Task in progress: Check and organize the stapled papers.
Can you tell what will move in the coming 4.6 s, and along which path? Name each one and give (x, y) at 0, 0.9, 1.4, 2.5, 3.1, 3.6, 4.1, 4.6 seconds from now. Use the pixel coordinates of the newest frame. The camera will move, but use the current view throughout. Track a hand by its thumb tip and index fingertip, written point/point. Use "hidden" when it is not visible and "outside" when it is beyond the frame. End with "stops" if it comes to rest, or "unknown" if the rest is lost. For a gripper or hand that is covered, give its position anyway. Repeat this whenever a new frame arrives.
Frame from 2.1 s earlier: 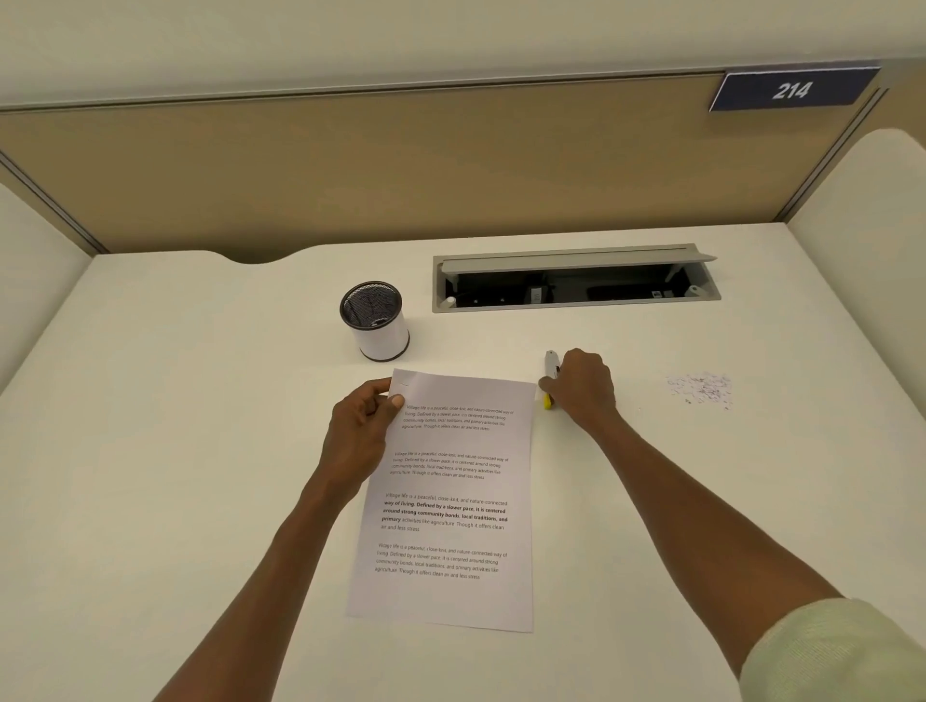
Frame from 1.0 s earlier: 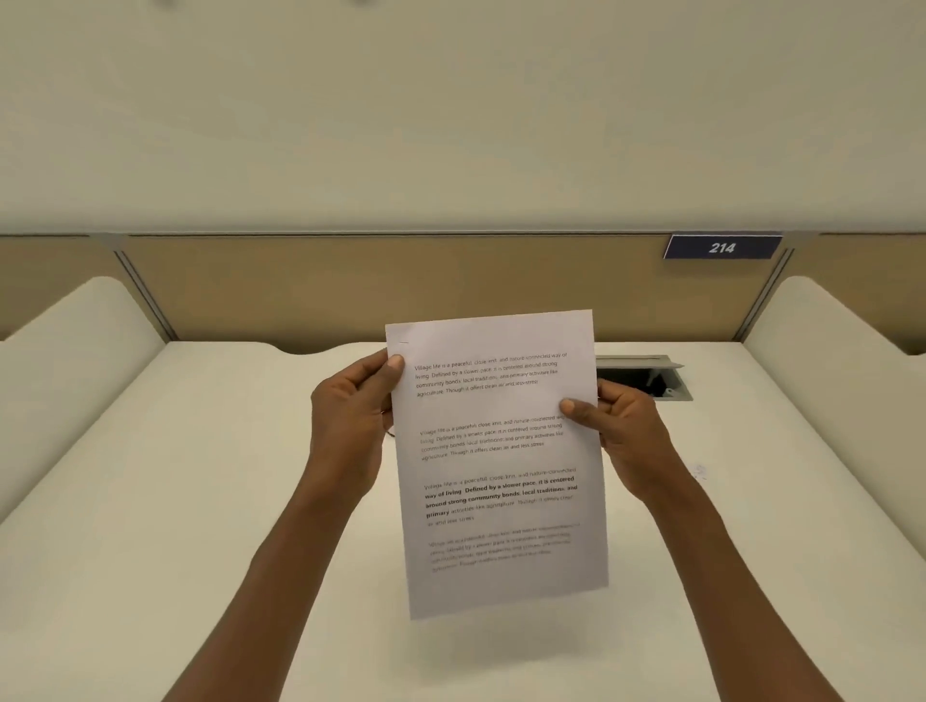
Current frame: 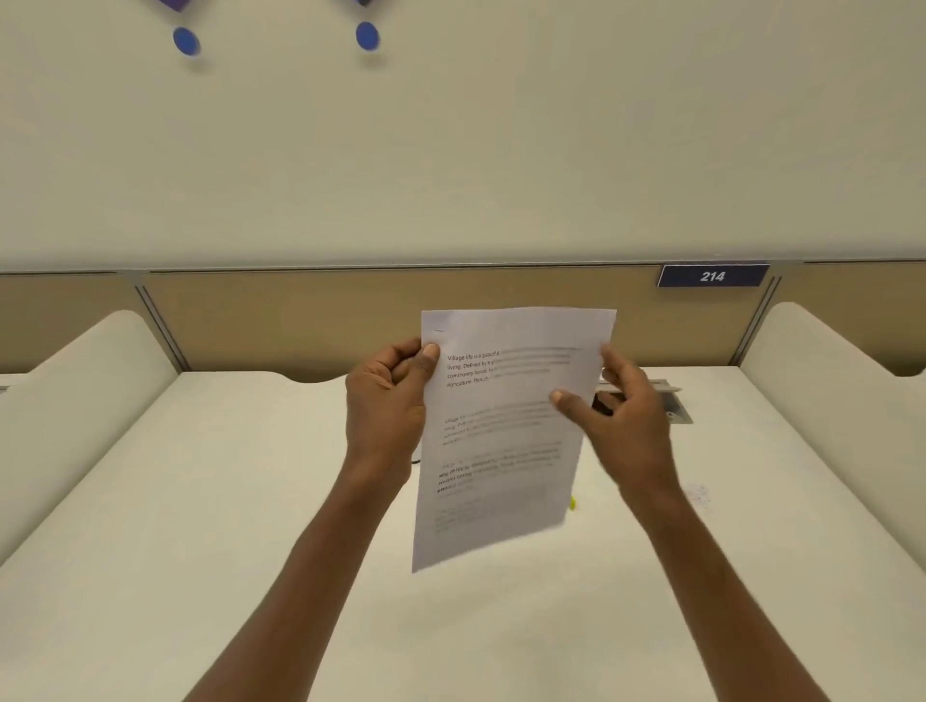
stapled printed papers: (501, 431) (511, 391) (469, 419) (463, 417) (474, 438) (486, 428) (512, 434) (451, 440)
left hand: (433, 348)/(440, 340) (494, 340)/(498, 346) (390, 369)/(407, 391) (377, 378)/(390, 389) (409, 394)/(419, 408) (480, 392)/(489, 399) (507, 397)/(482, 384) (365, 446)/(375, 442)
right hand: (552, 394)/(592, 349) (519, 426)/(529, 369) (549, 395)/(524, 359) (561, 369)/(540, 359) (549, 382)/(554, 359) (468, 491)/(499, 424) (521, 430)/(522, 418) (517, 445)/(501, 436)

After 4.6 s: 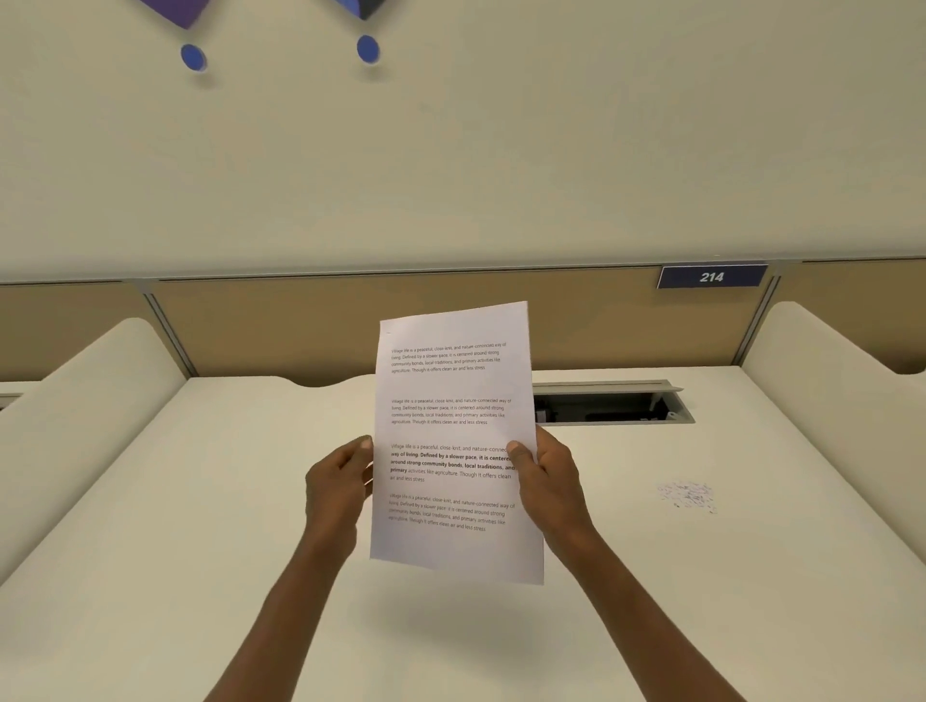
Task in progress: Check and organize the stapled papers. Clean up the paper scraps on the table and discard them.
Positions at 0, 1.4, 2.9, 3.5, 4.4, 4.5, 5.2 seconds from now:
stapled printed papers: (454, 439) (292, 541) stops
left hand: (371, 446)/(381, 442) (228, 532)/(227, 529) (292, 526)/(286, 507) (462, 530)/(448, 502) (510, 529)/(476, 502) stops
right hand: (519, 443)/(503, 435) (353, 535)/(353, 528) (406, 523)/(414, 493) (573, 550)/(577, 525) (645, 515)/(636, 509) (644, 513)/(636, 512) (657, 513)/(639, 517)

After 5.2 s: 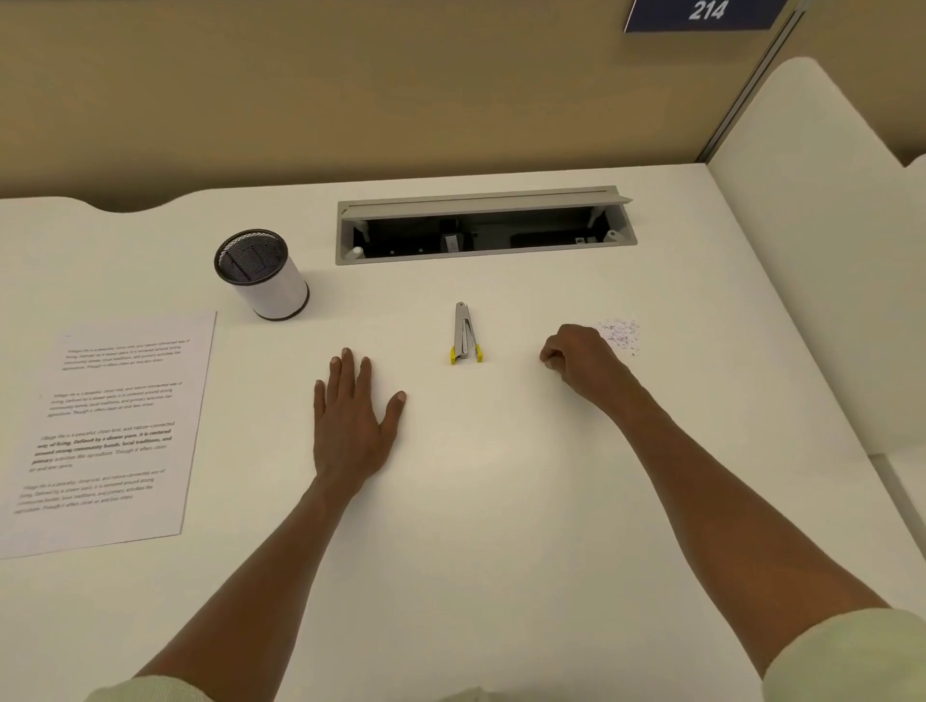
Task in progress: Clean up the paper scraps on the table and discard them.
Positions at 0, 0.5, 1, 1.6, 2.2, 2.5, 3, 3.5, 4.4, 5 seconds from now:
right hand: (572, 362)/(553, 367) (566, 360)/(560, 370) (548, 361)/(551, 364) (407, 295)/(405, 299) (272, 247)/(264, 248) (275, 245)/(256, 248) (272, 241)/(257, 244) (338, 265)/(333, 263) (639, 339)/(664, 318) (594, 335)/(594, 316)

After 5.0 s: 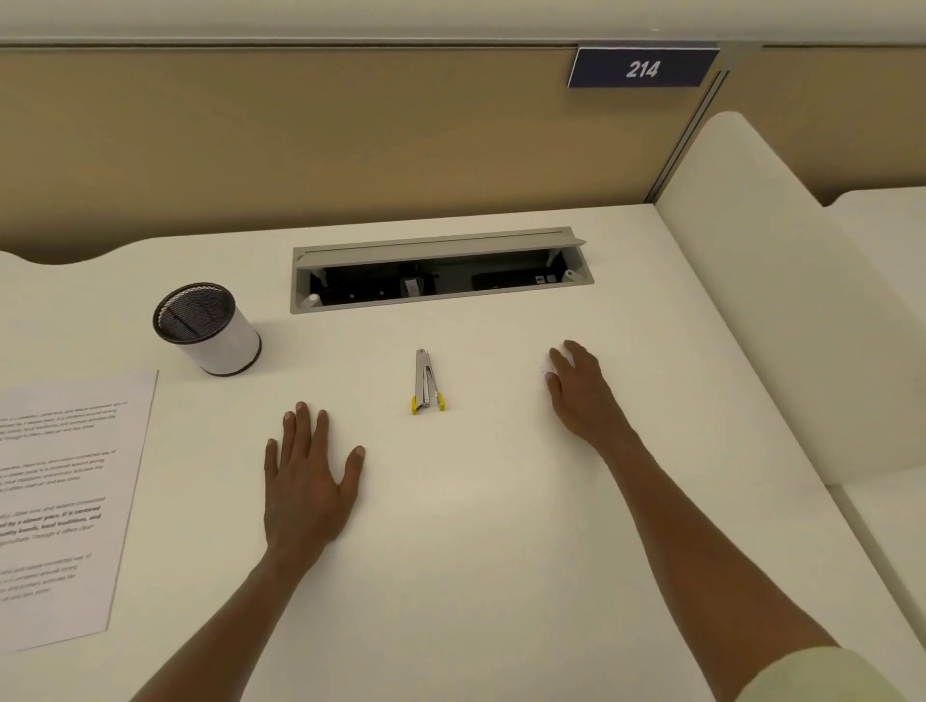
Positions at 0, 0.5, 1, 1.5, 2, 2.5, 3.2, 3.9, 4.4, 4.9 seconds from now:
pinch of paper scraps: hidden hidden (580, 382) (497, 347) (283, 300) (196, 307) hidden hidden hidden hidden
right hand: (556, 377)/(555, 357) (578, 392)/(574, 395) (581, 380)/(580, 372) (499, 352)/(493, 342) (288, 306)/(279, 299) (205, 304)/(199, 304) (216, 300)/(192, 312) (201, 303)/(178, 299) (359, 352)/(358, 336) (580, 406)/(607, 386)

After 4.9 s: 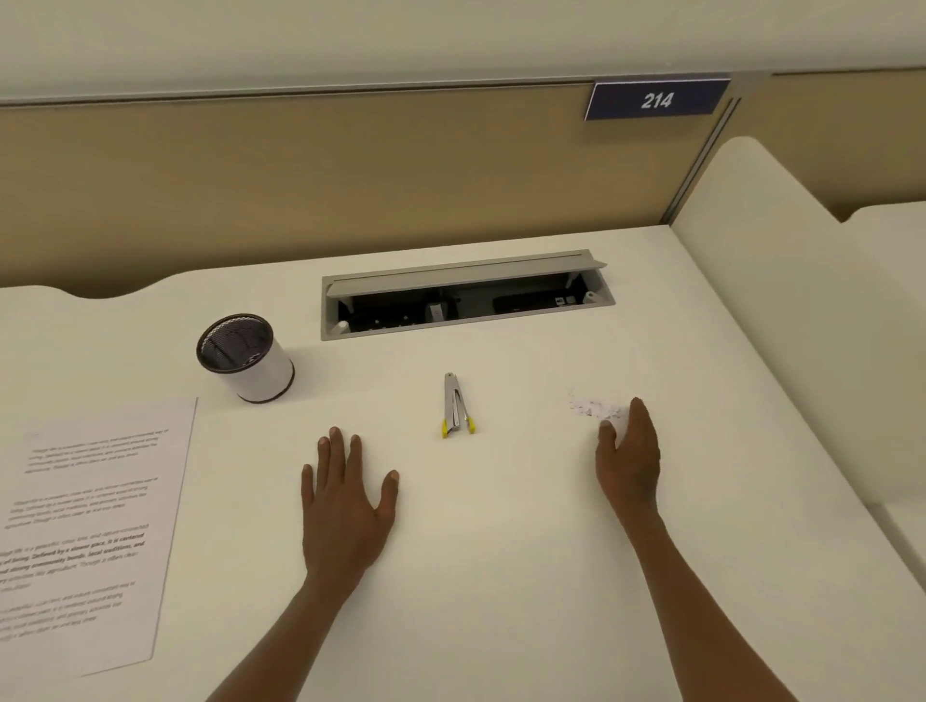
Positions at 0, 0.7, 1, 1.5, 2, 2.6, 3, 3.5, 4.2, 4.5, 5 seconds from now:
pinch of paper scraps: hidden hidden hidden hidden (589, 405) (469, 366) (267, 325) (239, 353) hidden hidden hidden
right hand: (609, 427)/(636, 407) (578, 401)/(566, 374) (598, 420)/(573, 399) (592, 414)/(585, 409) (588, 409)/(587, 402) (469, 371)/(465, 362) (271, 330)/(270, 324) (259, 332)/(236, 343) (256, 339)/(237, 345) (263, 334)/(232, 339) (267, 352)/(236, 336)

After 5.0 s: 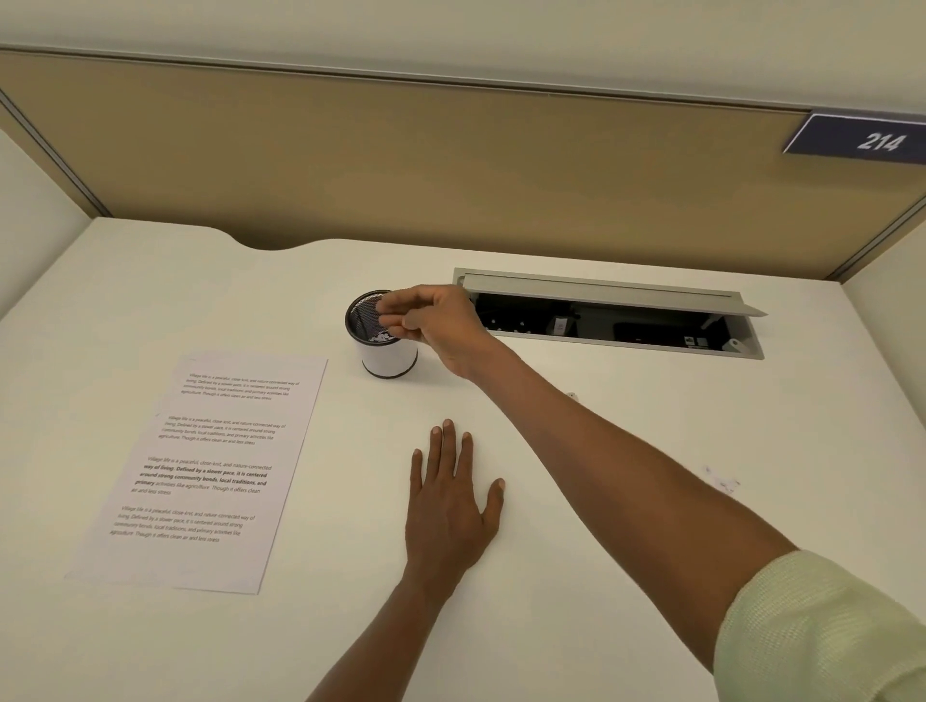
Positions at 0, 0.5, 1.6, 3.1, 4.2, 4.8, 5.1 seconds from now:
pinch of paper scraps: (721, 481) (721, 481) hidden hidden hidden (741, 473) (723, 456)
right hand: (412, 334)/(387, 312) (575, 412)/(553, 399) (653, 484)/(700, 456) (709, 486)/(700, 488) (726, 486)/(715, 486) (738, 479)/(741, 469) (717, 463)/(723, 450)

